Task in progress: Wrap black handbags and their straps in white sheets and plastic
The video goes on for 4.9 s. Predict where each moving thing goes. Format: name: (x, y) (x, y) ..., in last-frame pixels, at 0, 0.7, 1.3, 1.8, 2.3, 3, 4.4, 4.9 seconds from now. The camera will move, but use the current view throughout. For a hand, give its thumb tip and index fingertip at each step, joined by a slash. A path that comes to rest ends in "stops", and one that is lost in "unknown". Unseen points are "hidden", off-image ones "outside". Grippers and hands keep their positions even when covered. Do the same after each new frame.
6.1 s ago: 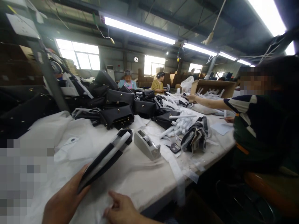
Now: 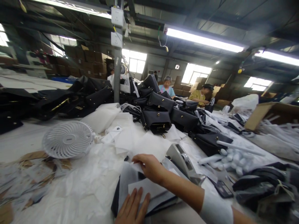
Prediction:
short translucent plastic strip: (135, 171) (136, 183) (135, 186) (136, 189) (136, 198) (138, 201) (138, 189) (140, 195)
right hand: (141, 167)/(131, 163) (147, 201)/(135, 195) (147, 213)/(133, 208) outside outside/(150, 217) outside (149, 206)/(143, 188) (150, 206)/(142, 187)

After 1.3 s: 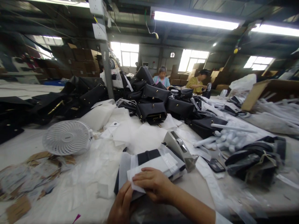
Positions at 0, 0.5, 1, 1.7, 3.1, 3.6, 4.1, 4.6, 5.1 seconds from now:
short translucent plastic strip: (133, 171) (134, 173) (135, 181) (136, 183) (136, 173) (137, 177) (138, 182) (136, 174) (137, 171)
long translucent plastic strip: hidden hidden (141, 213) outside outside stops
left hand: (133, 196)/(135, 186) (131, 195)/(133, 183) (125, 198)/(136, 181) (135, 193)/(137, 177) (134, 193)/(137, 183) (133, 198)/(141, 189) (137, 206)/(142, 193) (137, 192)/(139, 183) (138, 189)/(138, 186)
right hand: (144, 191)/(131, 187) (145, 200)/(136, 200) (148, 217)/(148, 194) outside (147, 186)/(141, 172) (147, 185)/(139, 170) (148, 186)/(140, 177) (147, 186)/(140, 174) (144, 191)/(142, 180)

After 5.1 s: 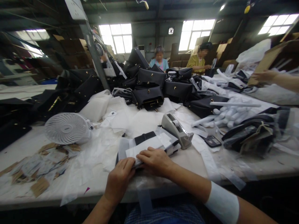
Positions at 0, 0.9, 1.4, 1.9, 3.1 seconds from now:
black handbag wrapped in white sheet: (148, 146) (146, 147) (145, 149) stops
long translucent plastic strip: (144, 198) (144, 198) hidden hidden (139, 186)
left hand: (134, 165)/(135, 163) (130, 174)/(137, 168) (131, 173)/(137, 169) unknown
right hand: (140, 166)/(139, 158) (144, 167)/(138, 160) (133, 147)/(130, 144) (133, 146)/(128, 142) (138, 180)/(131, 180)

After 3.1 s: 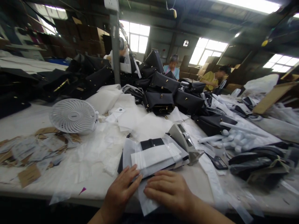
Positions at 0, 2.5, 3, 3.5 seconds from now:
right hand: (152, 195)/(144, 193) (208, 144)/(204, 147) (205, 157)/(203, 162) (179, 161)/(176, 167)

